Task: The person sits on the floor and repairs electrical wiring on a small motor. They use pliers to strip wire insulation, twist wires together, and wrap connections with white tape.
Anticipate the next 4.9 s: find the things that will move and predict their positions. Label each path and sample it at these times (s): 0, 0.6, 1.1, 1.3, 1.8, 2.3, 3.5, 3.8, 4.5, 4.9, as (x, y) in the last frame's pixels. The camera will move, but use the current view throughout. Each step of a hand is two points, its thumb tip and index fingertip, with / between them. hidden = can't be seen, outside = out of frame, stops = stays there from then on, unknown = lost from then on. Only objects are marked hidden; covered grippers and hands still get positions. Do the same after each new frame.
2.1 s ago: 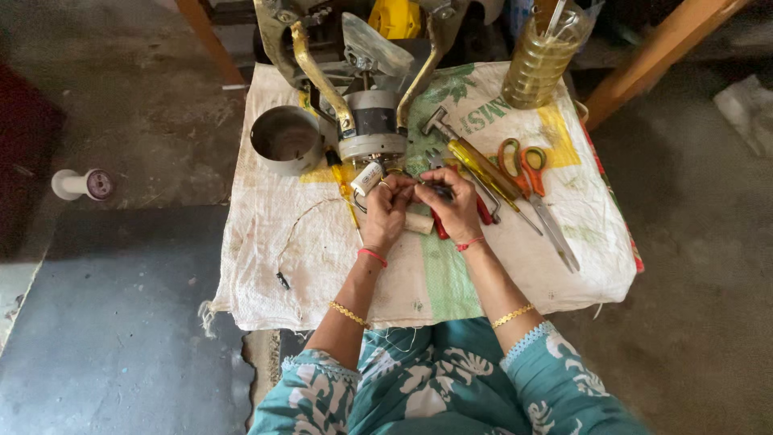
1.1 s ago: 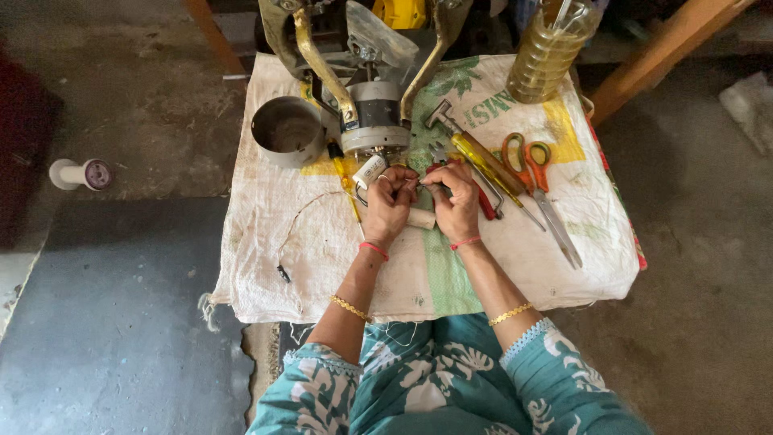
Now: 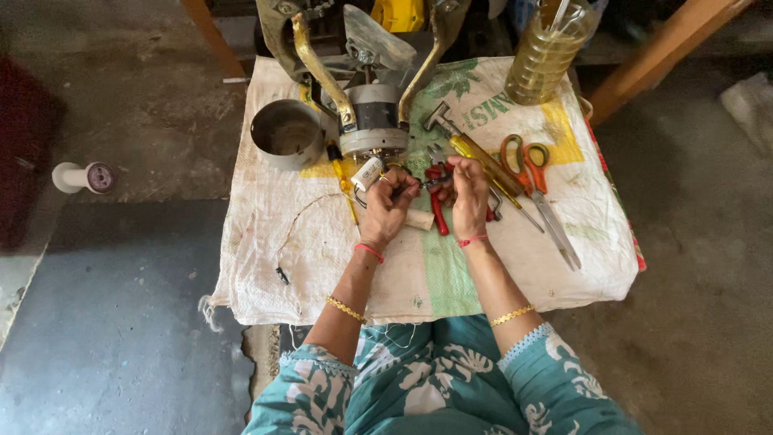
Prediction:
right hand: (459, 167)/(450, 162) (425, 185)/(427, 183) (430, 196)/(433, 193) (430, 192)/(433, 188) (428, 193)/(431, 188) (430, 200)/(429, 196) (436, 205)/(440, 200) (438, 206)/(442, 203) (453, 168)/(458, 166) (450, 166)/(451, 156)

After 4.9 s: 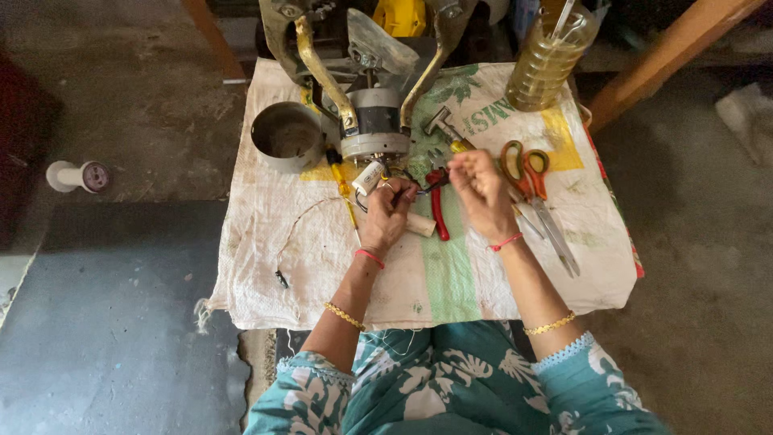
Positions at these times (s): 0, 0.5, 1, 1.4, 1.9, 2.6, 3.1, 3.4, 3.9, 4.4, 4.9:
black insulating tape strip: (435, 184) hidden hidden hidden (521, 216) (498, 186) (508, 122) (518, 116) (524, 120) (524, 126) (524, 126)
bunch of colored motor wires: (405, 176) (400, 176) (401, 173) (400, 171) (390, 168) (401, 171) (398, 170) (398, 168) (399, 170) (400, 174) (402, 181)
right hand: (453, 171)/(454, 161) (431, 188)/(434, 196) (431, 193)/(431, 207) (431, 205)/(444, 219) (528, 197)/(521, 221) (481, 189)/(479, 174) (508, 132)/(513, 128) (519, 126)/(520, 122) (523, 133)/(549, 131) (539, 136)/(547, 124) (426, 196)/(427, 186)

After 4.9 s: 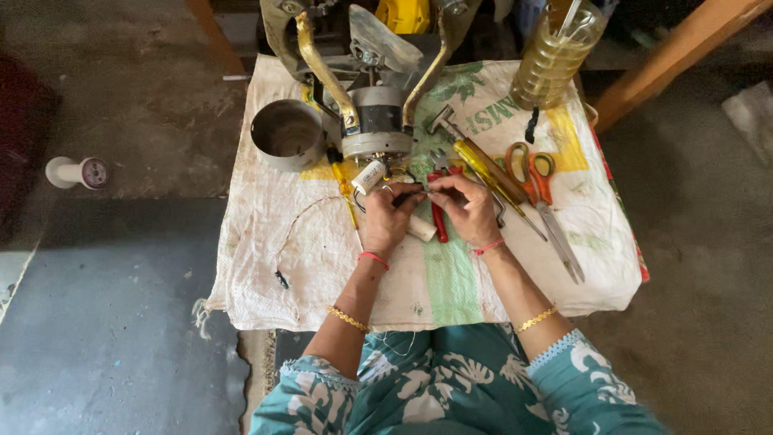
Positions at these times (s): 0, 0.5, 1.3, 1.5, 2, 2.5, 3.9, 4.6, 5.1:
white capacitor with black leads: (368, 176) (368, 176) (368, 176) (368, 176) (368, 176) (368, 176) (368, 176) (360, 183) (430, 265)
white capacitor with blue leads: (420, 228) (420, 228) (420, 228) (420, 228) (420, 228) (420, 228) (445, 201) (446, 205) (454, 198)
bunch of colored motor wires: (405, 180) (406, 176) (407, 177) (406, 177) (404, 181) (402, 183) (399, 195) stops
left hand: (420, 196)/(418, 189) (415, 189)/(414, 189) (409, 182)/(410, 185) (411, 183)/(411, 184) (421, 204)/(420, 192) (412, 198)/(414, 201) (358, 225)/(357, 217) (359, 195)/(346, 175) (415, 275)/(428, 248)
right hand: (429, 196)/(430, 186) (436, 190)/(441, 190) (430, 186)/(436, 188) (431, 184)/(437, 186) (436, 190)/(439, 189) (433, 198)/(432, 190) (447, 202)/(452, 189) (452, 195)/(452, 191) (465, 190)/(463, 183)

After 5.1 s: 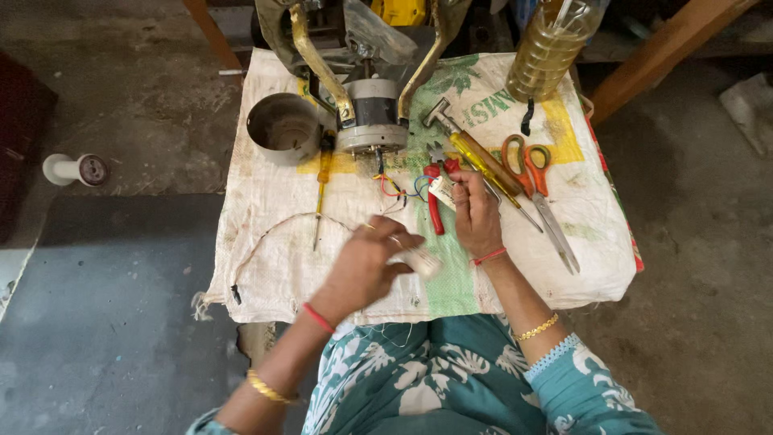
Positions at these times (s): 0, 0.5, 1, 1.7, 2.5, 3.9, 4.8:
white capacitor with black leads: (422, 260) (401, 247) (440, 246) (398, 222) stops
white capacitor with blue leads: (444, 192) (448, 193) (446, 193) (439, 182) (446, 178) (413, 252) (401, 249)
left hand: (407, 270)/(419, 243) (369, 232)/(377, 206) (412, 243)/(420, 218) (383, 212)/(383, 210) (368, 223)/(357, 203) (394, 232)/(388, 226) (399, 210)/(401, 210)
right hand: (456, 184)/(454, 177) (462, 184)/(458, 178) (461, 182)/(458, 178) (454, 162)/(444, 169) (453, 169)/(455, 166) (417, 262)/(421, 237) (407, 210)/(411, 205)

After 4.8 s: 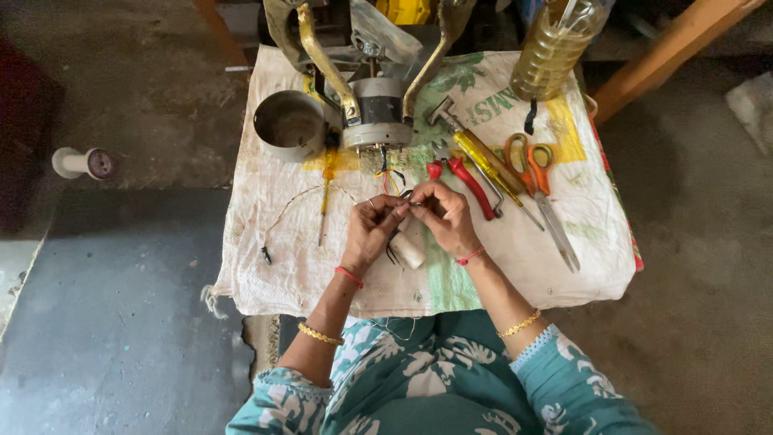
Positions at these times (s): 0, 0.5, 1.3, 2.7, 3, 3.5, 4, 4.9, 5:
left hand: (404, 209)/(406, 209) (398, 201)/(399, 206) (398, 201)/(399, 206) (398, 199)/(394, 209) (394, 199)/(392, 214) (387, 193)/(392, 204) (380, 193)/(387, 205) (360, 191)/(370, 202) (360, 195)/(369, 208)
right hand: (411, 210)/(416, 204) (409, 209)/(416, 205) (415, 199)/(415, 201) (412, 202)/(417, 198) (398, 209)/(408, 205) (405, 206)/(414, 206) (408, 199)/(412, 199) (395, 259)/(412, 230) (395, 261)/(410, 236)

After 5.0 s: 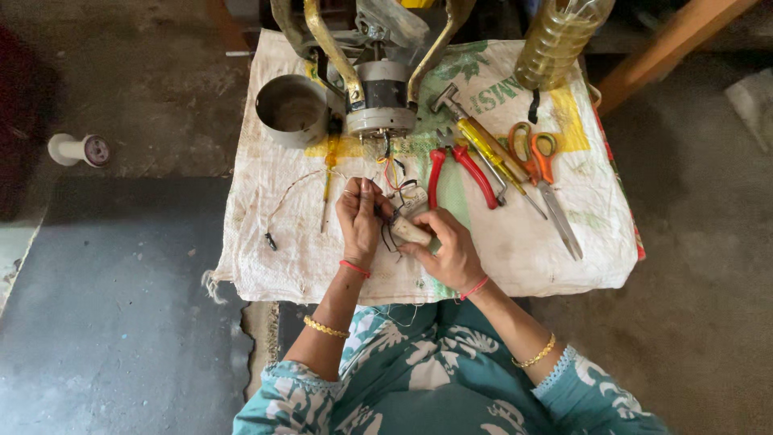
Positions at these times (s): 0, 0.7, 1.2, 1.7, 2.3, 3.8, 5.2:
white capacitor with black leads: (413, 201) (402, 206) (407, 209) (395, 237) (382, 267) (387, 248) (381, 245)
white capacitor with blue leads: (412, 232) (446, 218) (475, 179) (468, 159) stops
left hand: (365, 182)/(374, 196) (361, 201)/(363, 192) (395, 251)/(408, 237) (403, 226)/(400, 227) (397, 211)/(397, 215) (409, 201)/(411, 203) (402, 193)/(402, 199)
right hand: (400, 248)/(415, 223) (447, 230)/(453, 210) (480, 179)/(484, 167) (471, 162)/(481, 147) (431, 190)/(428, 180) (428, 191)/(428, 185) (412, 197)/(409, 188)

